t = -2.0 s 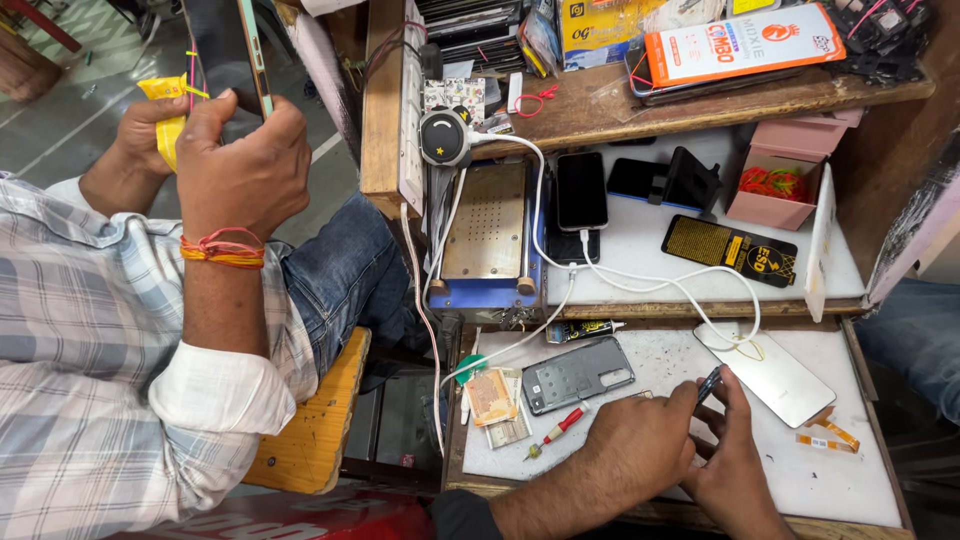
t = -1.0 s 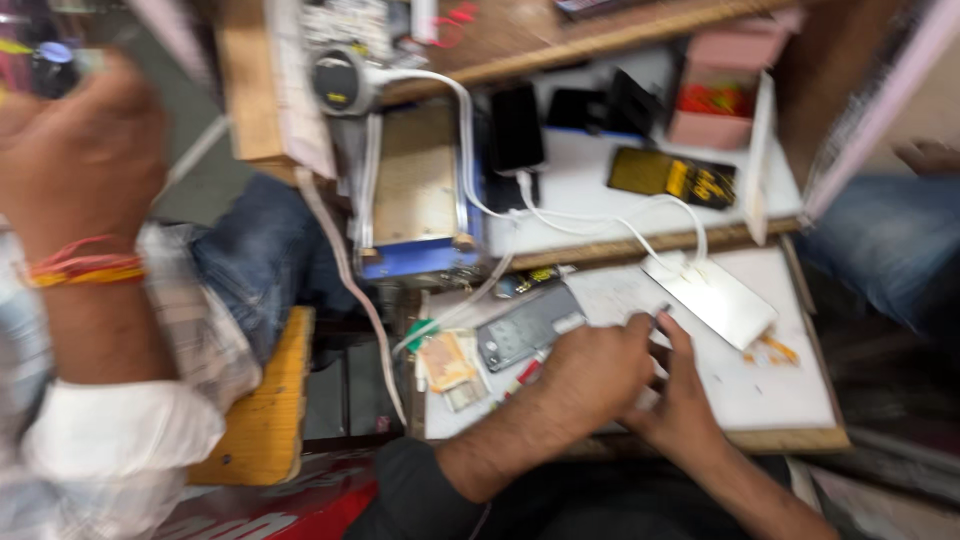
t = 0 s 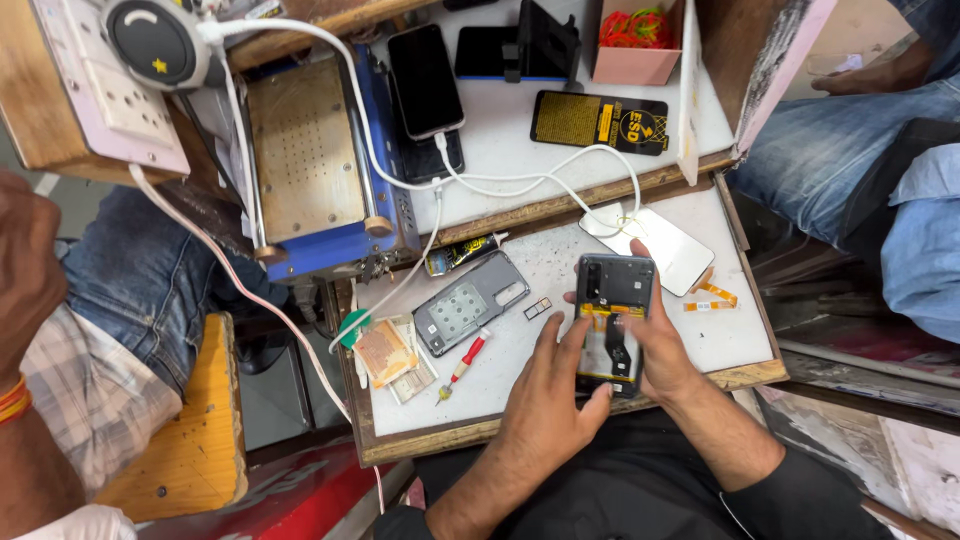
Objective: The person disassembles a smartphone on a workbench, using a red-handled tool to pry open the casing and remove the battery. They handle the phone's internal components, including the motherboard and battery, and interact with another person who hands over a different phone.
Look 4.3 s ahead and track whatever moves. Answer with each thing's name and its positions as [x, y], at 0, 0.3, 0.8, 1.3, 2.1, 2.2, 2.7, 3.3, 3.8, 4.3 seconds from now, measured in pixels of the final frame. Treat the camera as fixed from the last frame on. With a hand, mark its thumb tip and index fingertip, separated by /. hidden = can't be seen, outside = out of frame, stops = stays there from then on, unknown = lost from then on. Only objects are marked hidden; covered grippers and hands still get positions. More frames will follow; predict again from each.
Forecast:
opened smartphone with exposed battery: [612, 326] [603, 316] [608, 316] [605, 284] [581, 301] [589, 298] [596, 296] [590, 291] [589, 286] [609, 328]
red-handled screwdriver: [465, 363] [465, 363] [477, 339] [500, 358] [558, 404] [575, 382] [573, 371] [592, 329] [600, 324] [529, 352]
left hand: [613, 393]/[581, 311] [617, 395]/[576, 320] [486, 371]/[469, 343] [119, 273]/[171, 243] [487, 362]/[496, 302] [568, 392]/[562, 340] [570, 383]/[567, 339] [586, 338]/[575, 284] [583, 333]/[569, 282] [560, 356]/[533, 311]
right hand: [631, 314]/[628, 242] [656, 269]/[615, 235] [651, 260]/[605, 235] [625, 234]/[580, 249] [589, 314]/[613, 227] [588, 323]/[616, 230] [586, 343]/[622, 238] [567, 354]/[602, 251] [563, 358]/[599, 254] [647, 331]/[619, 243]

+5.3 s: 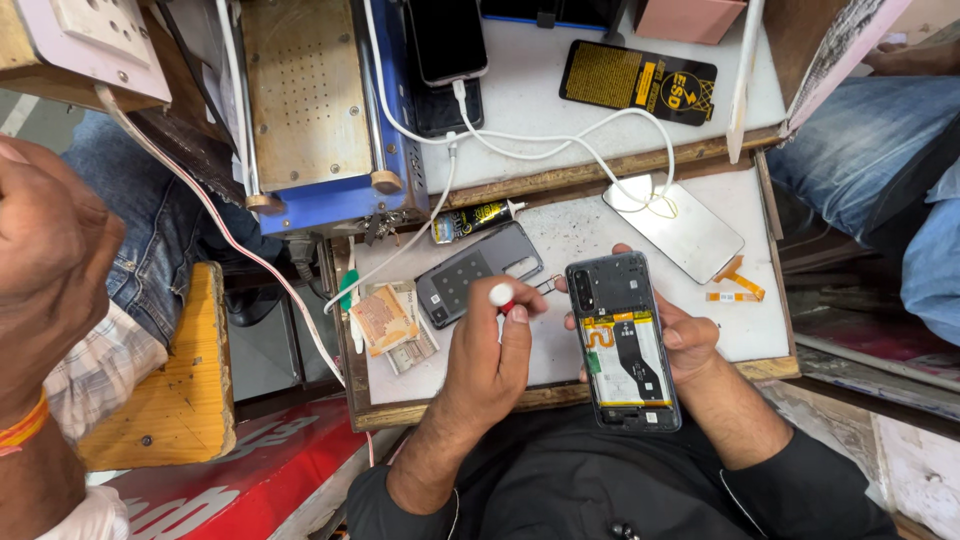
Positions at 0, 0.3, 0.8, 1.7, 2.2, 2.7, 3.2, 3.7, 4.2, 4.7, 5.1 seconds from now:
opened smartphone with exposed battery: [622, 342] [624, 344] [625, 344] [623, 356] [616, 342] [594, 290] [579, 302] [583, 303] [588, 304] stops
red-handled screwdriver: [507, 301] [530, 291] [547, 285] [554, 275] [558, 269] [580, 335] [544, 327] outside outside hidden outside
smartphone in mint green case: outside outside outside outside outside outside outside outside outside hidden [829, 19]
left hand: [522, 307]/[522, 285] [551, 294]/[509, 252] [573, 292]/[553, 257] [613, 288]/[601, 269] [584, 269]/[533, 222] [610, 366]/[578, 306] [584, 361]/[554, 295] [142, 267]/outside outside unknown
right hand: [674, 339]/[614, 245] [674, 342]/[609, 250] [673, 337]/[609, 252] [660, 335]/[599, 259] [647, 337]/[601, 252] [607, 315]/[621, 217] [594, 322]/[611, 228] [602, 312]/[616, 214] [608, 314]/[613, 217] [607, 310]/[618, 216] [610, 306]/[618, 213]

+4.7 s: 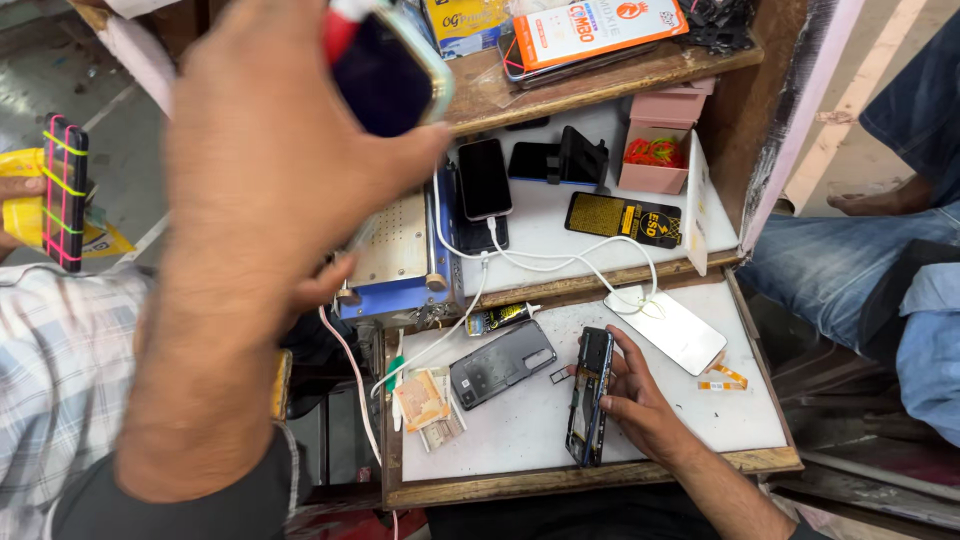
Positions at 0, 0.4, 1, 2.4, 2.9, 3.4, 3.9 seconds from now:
opened smartphone with exposed battery: [590, 396] [589, 394] [591, 444] [574, 396] [568, 392] [567, 398] [604, 403]
red-handled screwdriver: [342, 27] [674, 76] [816, 131] [565, 396] [565, 366] [570, 356] [567, 397]
smartphone in mint green case: [390, 83] [671, 189] [794, 235] hidden hidden hidden hidden
left hand: [429, 138]/[341, 19] [734, 136]/[656, 86] [859, 190]/[785, 149] [568, 406]/[558, 359] [561, 378]/[548, 368] [568, 369]/[551, 365] [587, 407]/[568, 367]
right hand: [601, 402]/[611, 328] [604, 398]/[610, 325] [607, 402]/[601, 345] [576, 422]/[593, 340] [565, 425]/[576, 344] [567, 419]/[577, 345] [629, 370]/[610, 336]

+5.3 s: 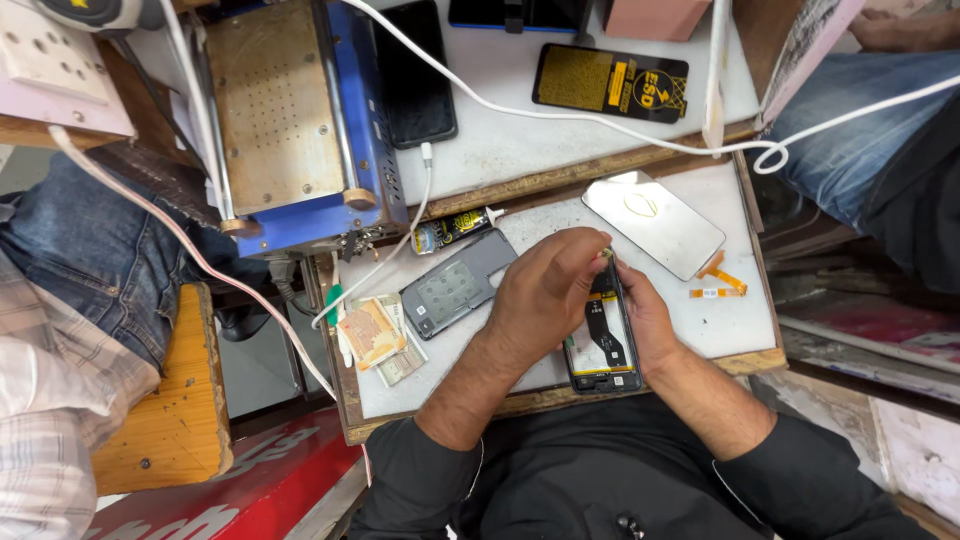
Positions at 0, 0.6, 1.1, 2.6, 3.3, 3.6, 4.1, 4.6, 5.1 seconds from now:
opened smartphone with exposed battery: [602, 326] [599, 329] [603, 332] [605, 331] [610, 331] [607, 328] [603, 332] [594, 330] [579, 324]
red-handled screwdriver: [605, 253] [605, 262] [605, 269] hidden hidden [497, 265] [497, 331] [469, 358] [469, 358]
left hand: [603, 259]/[590, 232] [597, 264]/[598, 243] [600, 264]/[606, 231] [588, 272]/[571, 248] [586, 277]/[578, 252] [534, 271]/[485, 226] [501, 345]/[502, 315] [588, 408]/[544, 335] [579, 402]/[552, 326]
right hand: [618, 260]/[585, 259] [618, 261]/[584, 263] [621, 266]/[586, 261] [627, 264]/[593, 264] [630, 265]/[592, 263] [637, 273]/[595, 251] [639, 269]/[567, 270] [635, 281]/[584, 253] [611, 296]/[608, 246]

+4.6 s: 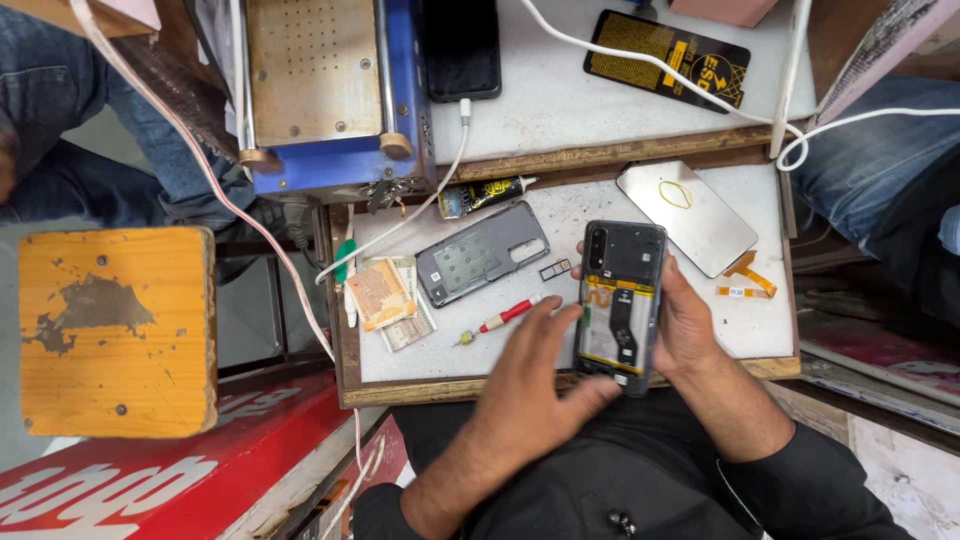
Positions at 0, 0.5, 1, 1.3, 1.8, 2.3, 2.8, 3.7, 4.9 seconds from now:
opened smartphone with exposed battery: [618, 307] [603, 301] [596, 302] [602, 280] [594, 275] [592, 280] [658, 323] [601, 315] [594, 318]
red-handled screwdriver: [502, 318] [502, 318] [502, 318] [502, 318] [502, 318] [502, 318] [525, 306] [476, 308] [501, 305]
left hand: [605, 385]/[568, 307] [595, 379]/[575, 299] [576, 343]/[571, 278] [588, 300]/[585, 247] [578, 298]/[574, 253] [585, 300]/[584, 250] [525, 321]/[515, 288] [479, 317]/[473, 295] [518, 305]/[491, 271]
right hand: [670, 260]/[614, 229] [644, 273]/[640, 224] [600, 309]/[615, 231] [590, 318]/[606, 248] [584, 320]/[592, 252] [592, 317]/[602, 255] [714, 287]/[664, 227] [575, 308]/[535, 274] [624, 358]/[606, 313]

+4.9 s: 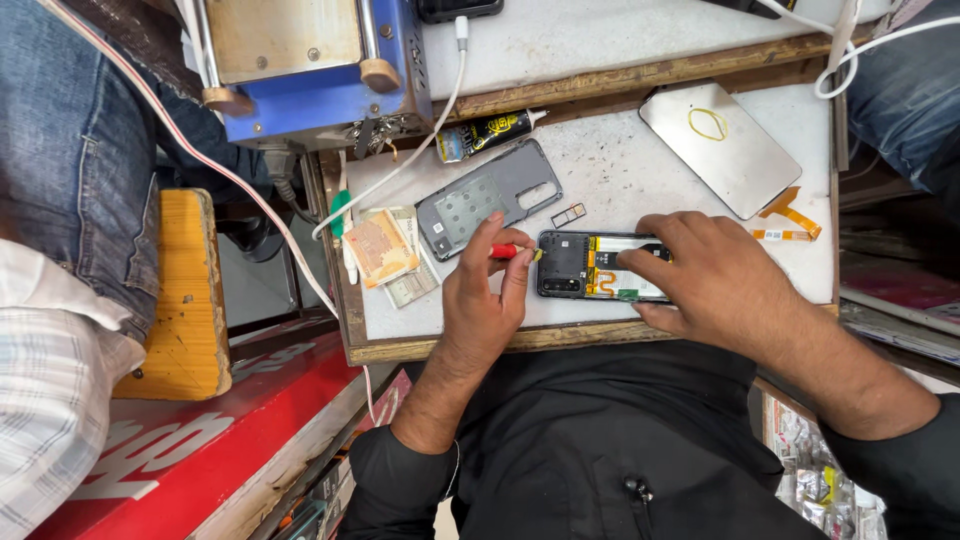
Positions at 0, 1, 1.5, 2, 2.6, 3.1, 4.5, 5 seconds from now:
red-handled screwdriver: [509, 252] [505, 285] [320, 398] [365, 301] [434, 264] [439, 261] [478, 271] [486, 264]
folded banknotes: [389, 255] [389, 255] [385, 264] [426, 246] hidden hidden hidden hidden
left hand: [529, 253]/[497, 213] [520, 287]/[510, 264] [356, 379]/[310, 338] [419, 279]/[396, 247] [454, 256]/[462, 244] [458, 260]/[466, 250] [484, 273]/[467, 245] [508, 268]/[477, 232]
right hand: [644, 310]/[626, 261] [624, 298]/[617, 254] [433, 272]/[395, 247] [472, 237]/[473, 226] [662, 351]/[650, 316] [904, 154]/[910, 82] [637, 333]/[622, 258] [629, 308]/[600, 245]

